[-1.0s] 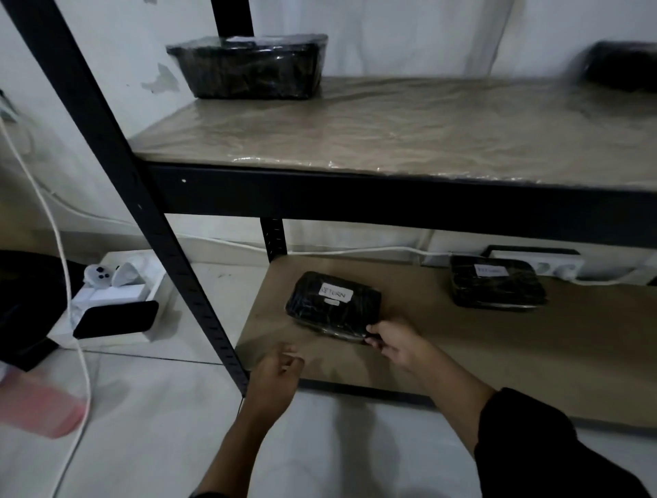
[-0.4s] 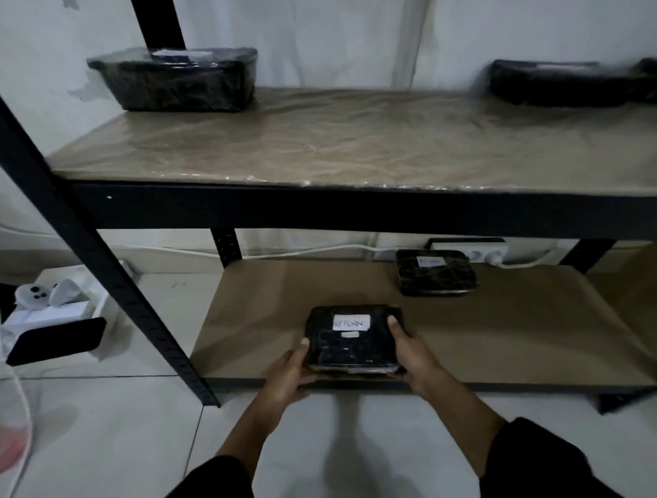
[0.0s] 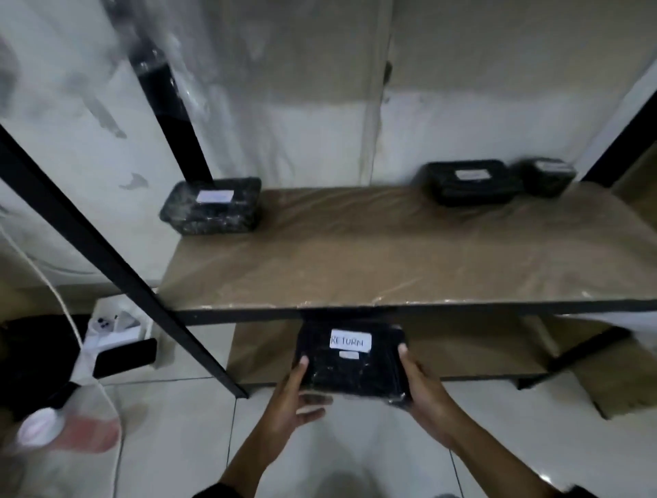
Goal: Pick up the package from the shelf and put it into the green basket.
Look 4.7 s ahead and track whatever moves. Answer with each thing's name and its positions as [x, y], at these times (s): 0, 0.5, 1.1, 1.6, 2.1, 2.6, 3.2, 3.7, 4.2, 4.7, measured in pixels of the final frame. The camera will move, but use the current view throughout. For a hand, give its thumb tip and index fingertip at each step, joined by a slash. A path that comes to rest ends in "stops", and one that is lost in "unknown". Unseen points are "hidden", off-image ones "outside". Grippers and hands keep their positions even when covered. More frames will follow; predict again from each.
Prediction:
black plastic-wrapped package labeled RETURN: [352, 358] [563, 324] hidden hidden hidden outside outside outside outside outside
left hand: [308, 358]/[323, 365] [416, 313]/[426, 319] unknown
right hand: [396, 345]/[375, 349] outside/[575, 267] unknown

